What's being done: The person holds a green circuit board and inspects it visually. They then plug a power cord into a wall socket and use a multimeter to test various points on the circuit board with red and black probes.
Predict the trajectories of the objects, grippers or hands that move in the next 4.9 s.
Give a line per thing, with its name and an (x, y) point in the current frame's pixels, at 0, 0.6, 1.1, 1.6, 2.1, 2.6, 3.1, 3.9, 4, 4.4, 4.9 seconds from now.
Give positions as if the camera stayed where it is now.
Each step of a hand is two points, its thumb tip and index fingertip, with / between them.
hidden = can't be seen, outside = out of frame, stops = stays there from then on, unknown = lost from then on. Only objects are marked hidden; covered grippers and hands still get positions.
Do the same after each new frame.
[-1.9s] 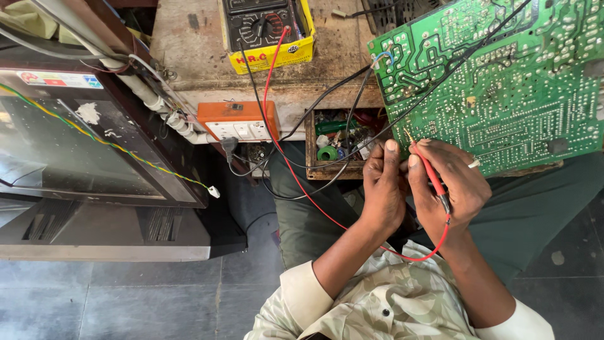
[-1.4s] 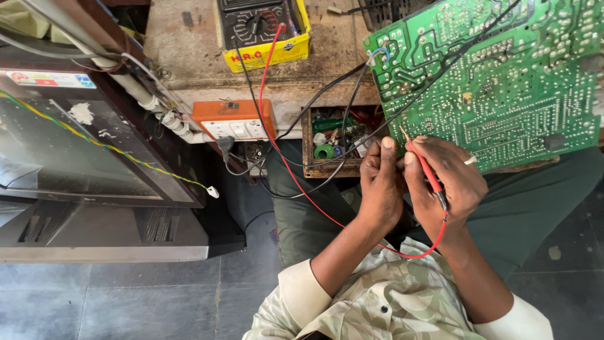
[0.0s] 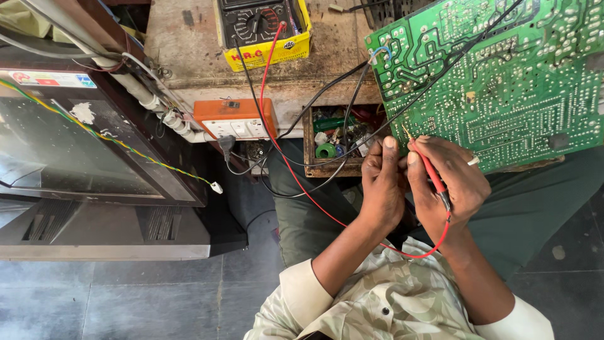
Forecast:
red multimeter probe: (430, 171) (433, 171) (458, 188) (477, 199) (483, 203) (474, 205) (441, 192) (429, 190) (428, 189) (431, 188) (431, 182)
left hand: (388, 142)/(401, 146) (388, 142)/(402, 142) (388, 143)/(406, 143) (388, 145)/(405, 147) (395, 155)/(414, 148) (390, 150)/(413, 146) (389, 152)/(404, 147) (391, 152)/(410, 152) stops
right hand: (414, 150)/(418, 141) (415, 150)/(419, 139) (440, 166)/(447, 150) (451, 179)/(472, 172) (451, 182)/(472, 177) (446, 186)/(464, 180) (426, 177)/(438, 164) (415, 171)/(421, 155) (415, 171)/(421, 155) (416, 169)/(424, 155) (414, 163)/(423, 149)

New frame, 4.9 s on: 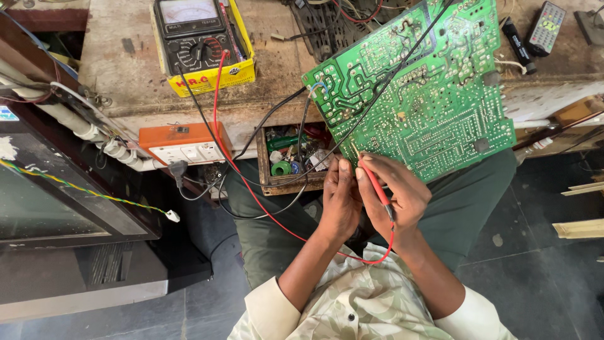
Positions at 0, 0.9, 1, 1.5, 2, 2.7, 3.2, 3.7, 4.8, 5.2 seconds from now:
green circuit board: (418, 96) (417, 88) (415, 88) (409, 87) (417, 97) (414, 88) (408, 89) stops
red multimeter probe: (377, 185) (365, 183) (364, 183) (360, 182) (327, 211) (293, 206) (279, 192) (287, 212) (355, 178) (355, 176)
left hand: (341, 162)/(357, 161) (341, 159)/(355, 160) (341, 157)/(354, 160) (336, 157)/(349, 159) (319, 183)/(351, 171) (338, 159)/(368, 145) (344, 155)/(358, 142) (315, 175)/(352, 149) (339, 160)/(352, 159) (340, 160)/(352, 160)
right hand: (361, 168)/(366, 155) (349, 167)/(353, 155) (348, 167)/(351, 155) (344, 166)/(347, 153) (367, 168)/(391, 152) (276, 195)/(268, 163) (260, 183)/(257, 151) (276, 202)/(272, 171) (343, 167)/(346, 150) (341, 162)/(344, 146)

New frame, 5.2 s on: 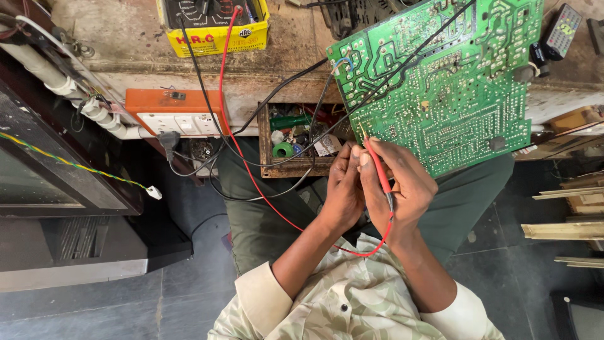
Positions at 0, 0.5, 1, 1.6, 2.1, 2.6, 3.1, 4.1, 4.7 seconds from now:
red multimeter probe: (379, 170) (384, 171) (384, 170) (384, 169) (385, 168) (382, 166) (387, 167) (401, 171) (403, 175)
right hand: (366, 154)/(372, 137) (368, 155)/(376, 139) (369, 153)/(375, 138) (369, 153)/(375, 137) (369, 153)/(375, 136) (367, 150)/(370, 133) (372, 151)/(376, 135) (385, 156)/(389, 141) (387, 158)/(394, 145)

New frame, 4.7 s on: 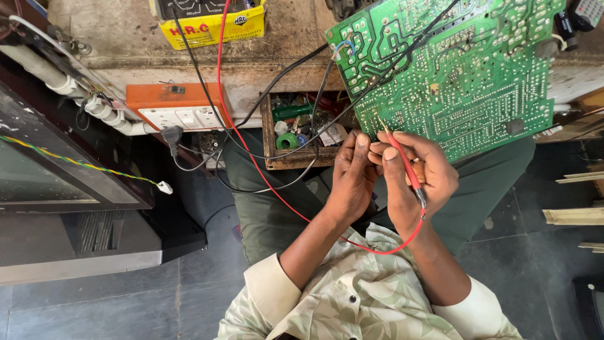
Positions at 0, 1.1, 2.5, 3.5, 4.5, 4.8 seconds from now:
right hand: (390, 147)/(396, 133) (389, 149)/(395, 137) (391, 154)/(399, 141) (390, 157)/(400, 142) stops

